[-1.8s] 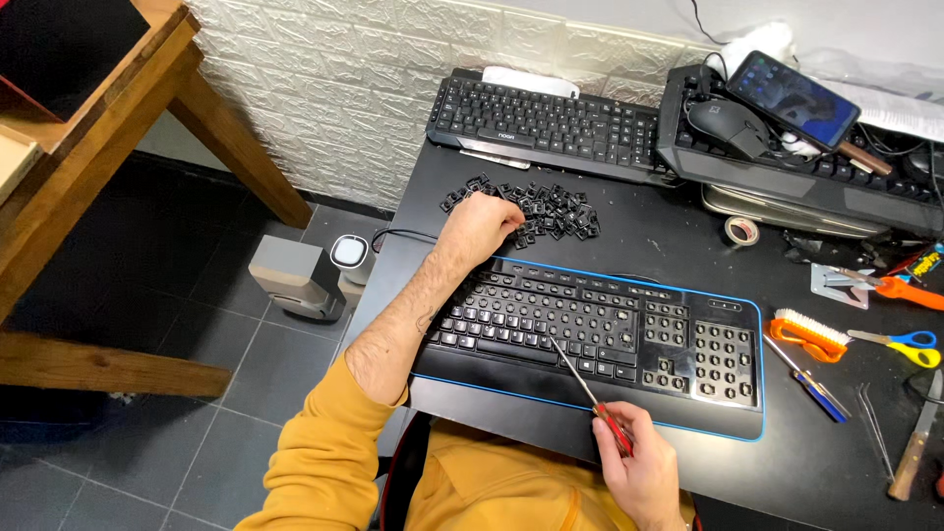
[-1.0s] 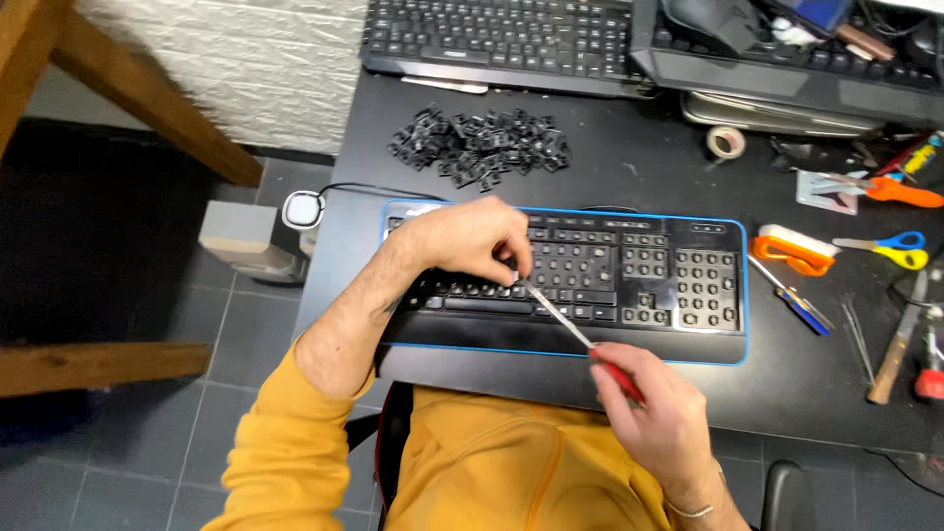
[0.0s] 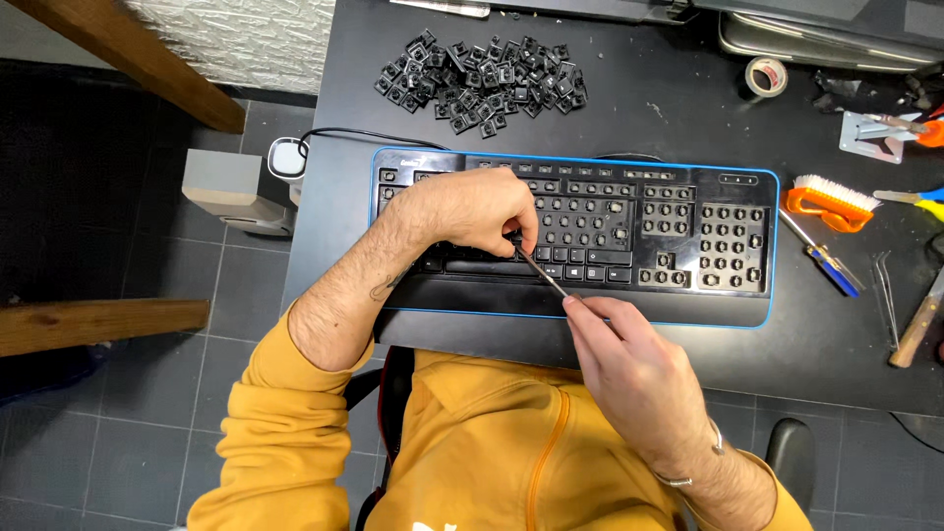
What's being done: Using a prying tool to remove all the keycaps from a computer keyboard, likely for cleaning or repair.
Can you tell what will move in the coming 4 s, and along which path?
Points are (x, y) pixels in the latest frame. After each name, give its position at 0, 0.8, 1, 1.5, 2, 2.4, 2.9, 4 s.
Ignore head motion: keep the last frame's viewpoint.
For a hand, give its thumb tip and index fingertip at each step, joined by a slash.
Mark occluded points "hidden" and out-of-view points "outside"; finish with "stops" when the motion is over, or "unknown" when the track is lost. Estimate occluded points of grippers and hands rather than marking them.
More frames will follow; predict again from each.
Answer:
black keycap: (516, 242) (518, 234) (517, 233) (518, 220) hidden hidden hidden hidden
left hand: (506, 240)/(525, 255) (507, 256)/(529, 233) (510, 251)/(528, 231) (515, 219)/(514, 232) (449, 82)/(457, 87) (458, 85)/(474, 76) (501, 159)/(505, 165) (493, 238)/(507, 252)
right hand: (578, 319)/(571, 300) (591, 318)/(571, 311) (592, 315)/(576, 310) (588, 318)/(585, 315) (585, 324)/(582, 316) (585, 322)/(582, 313) (587, 321)/(585, 312) (567, 318)/(557, 305)

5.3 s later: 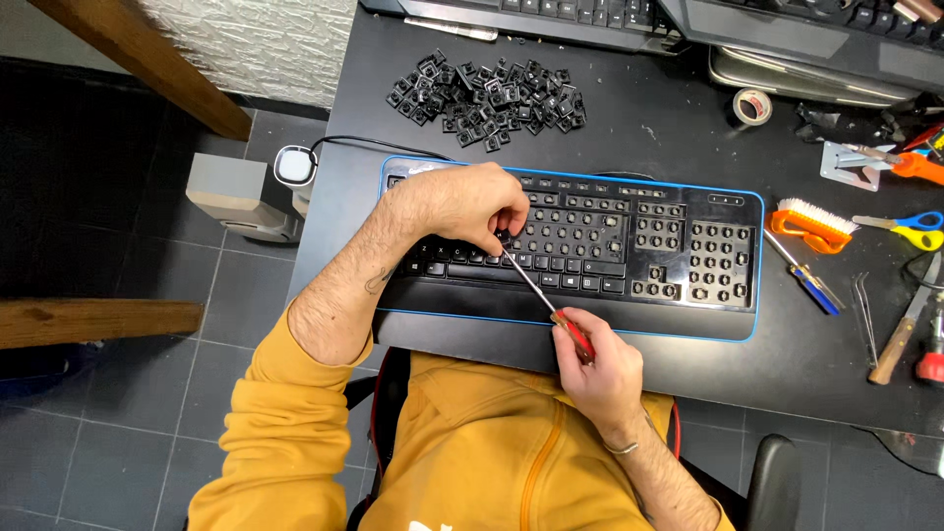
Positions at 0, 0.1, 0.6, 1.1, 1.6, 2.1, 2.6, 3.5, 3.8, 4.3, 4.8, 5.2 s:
red-handled screwdriver: (550, 307) (554, 306) (549, 307) (547, 306) (549, 306) (546, 319) (531, 303) (539, 302) (541, 303) (538, 299) (545, 293) (558, 285)
black keycap: (503, 236) (505, 227) (499, 104) hidden hidden hidden hidden hidden hidden hidden hidden hidden
black keycap: hidden hidden hidden hidden (482, 247) (482, 247) (481, 247) (485, 237) (489, 206) hidden hidden hidden
left hand: (495, 255)/(510, 232) (503, 248)/(510, 225) (492, 108)/(491, 107) (470, 105)/(478, 110) (503, 164)/(518, 154) (474, 254)/(492, 258) (476, 251)/(486, 255) (475, 256)/(492, 235) (485, 217)/(482, 196) (469, 112)/(461, 113) (483, 137)/(472, 143) (473, 171)/(461, 173)
right hand: (559, 329)/(563, 312) (563, 329)/(567, 313) (557, 331)/(569, 306) (555, 330)/(565, 306) (557, 330)/(569, 307) (559, 336)/(555, 326) (544, 311)/(538, 305) (553, 319)/(554, 303) (555, 323)/(553, 306) (557, 321)/(551, 304) (563, 318)/(560, 298) (574, 309)/(574, 295)

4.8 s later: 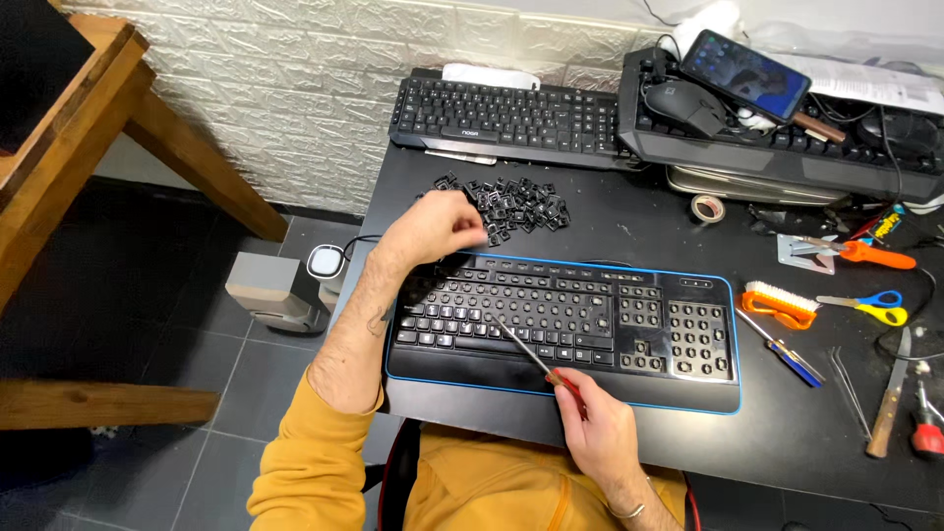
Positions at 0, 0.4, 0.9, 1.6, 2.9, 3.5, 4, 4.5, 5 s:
red-handled screwdriver: (544, 369) (556, 360) (548, 382) (513, 374) (548, 366) (545, 363) (546, 363) (538, 368) (502, 374)
black keycap: hidden (475, 320) (475, 320) (480, 325) (487, 199) hidden hidden hidden hidden
left hand: (486, 237)/(477, 242) (478, 264)/(469, 265) (466, 324)/(480, 325) (468, 330)/(482, 335) (463, 220)/(475, 228) (483, 219)/(494, 200) (500, 257)/(507, 257) (459, 315)/(478, 317) (451, 328)/(465, 329)
right hand: (562, 391)/(558, 373) (571, 382)/(571, 370) (563, 397)/(559, 391) (524, 386)/(521, 377) (567, 385)/(563, 373) (563, 383)/(560, 371) (561, 382)/(562, 370) (556, 391)/(559, 377) (516, 390)/(509, 383)

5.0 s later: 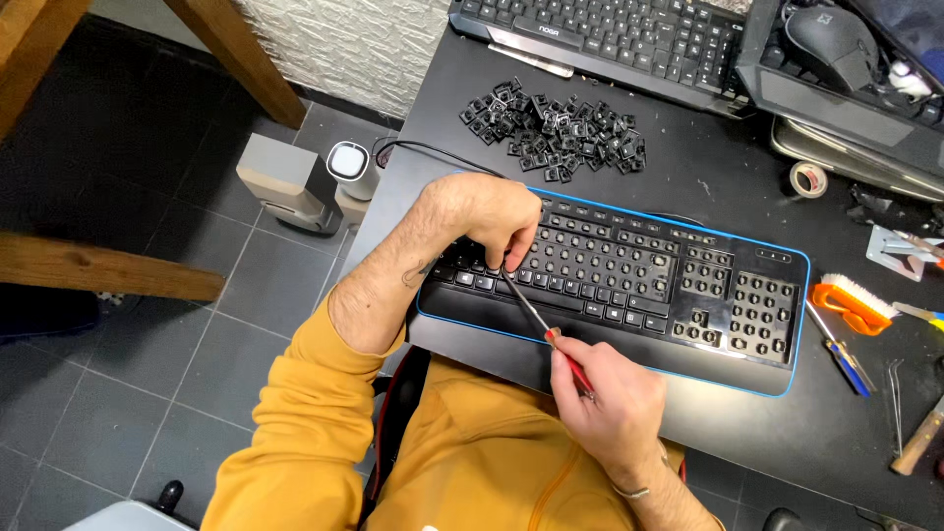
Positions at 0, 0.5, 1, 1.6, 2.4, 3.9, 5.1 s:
red-handled screwdriver: (547, 329) (536, 319) (535, 329) (544, 322) (566, 332) (593, 342) (527, 313)
left hand: (491, 264)/(505, 268) (490, 262)/(506, 272) (490, 249)/(508, 247) (496, 253)/(507, 250) (495, 258)/(500, 249) (528, 208)/(526, 212) (476, 261)/(495, 269)
right hand: (560, 350)/(554, 340) (547, 333)/(541, 331) (540, 348)/(544, 348) (553, 341)/(557, 339) (580, 364)/(577, 347) (602, 372)/(604, 360) (538, 335)/(533, 319)

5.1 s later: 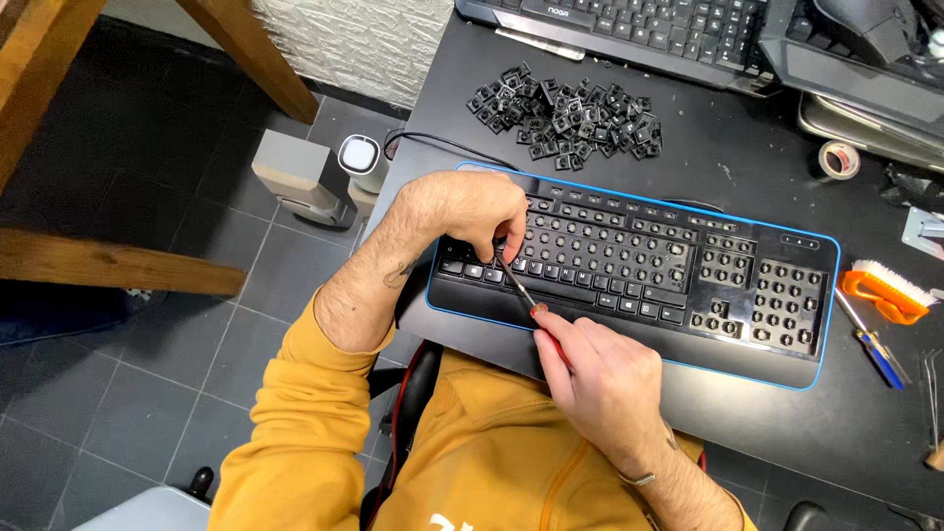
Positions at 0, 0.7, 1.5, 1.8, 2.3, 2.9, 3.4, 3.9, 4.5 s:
red-handled screwdriver: (533, 307) (534, 319) (551, 321) (549, 317) (550, 318) (540, 324) (527, 317) (512, 310) (512, 311)
black keycap: (497, 254) (498, 240) (519, 131) hidden hidden hidden hidden hidden hidden
left hand: (483, 254)/(502, 261) (484, 257)/(499, 239) (512, 132)/(515, 122) (499, 137)/(505, 141) (494, 129)/(503, 138) (470, 259)/(492, 261) (468, 256)/(486, 263) (469, 256)/(486, 263) (465, 249)/(486, 234)
right hand: (544, 329)/(539, 313) (550, 346)/(554, 333) (564, 347)/(566, 333) (562, 347)/(564, 332) (562, 347)/(565, 333) (555, 352)/(556, 338) (546, 340)/(538, 327) (524, 327)/(521, 318) (517, 335)/(527, 328)

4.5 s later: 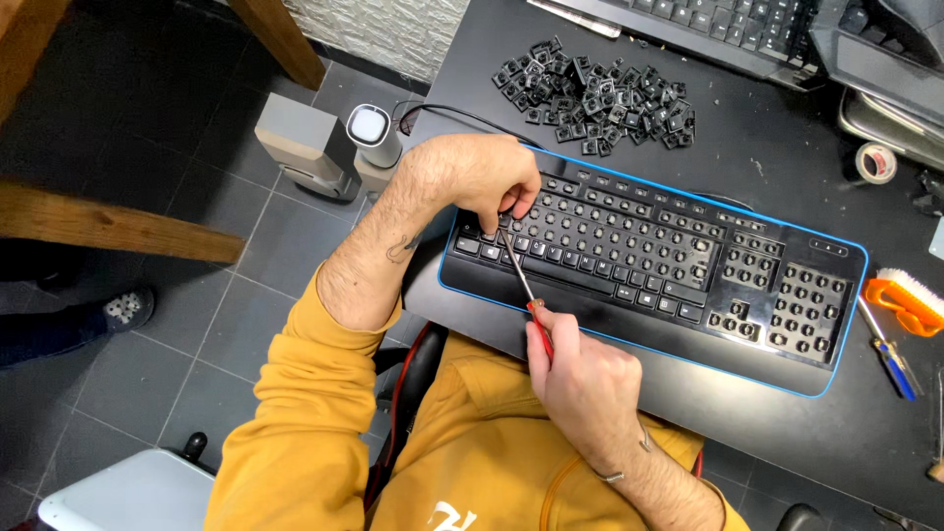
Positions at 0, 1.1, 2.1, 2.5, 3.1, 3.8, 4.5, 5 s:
red-handled screwdriver: (531, 298) (549, 307) (543, 306) (546, 303) (531, 289) (522, 282) (519, 271) (507, 286)
black keycap: (503, 220) (533, 154) hidden hidden hidden hidden hidden hidden
left hand: (484, 231)/(506, 216) (522, 156)/(523, 152) (527, 95)/(532, 104) (521, 155)/(521, 161) (465, 221)/(488, 208) (465, 221)/(489, 211) stops
right hand: (535, 323)/(545, 317) (563, 337)/(568, 316) (558, 333)/(555, 316) (562, 333)/(560, 314) (547, 312)/(541, 293) (536, 302)/(531, 283) (533, 288)/(530, 275) (511, 319)/(515, 296)

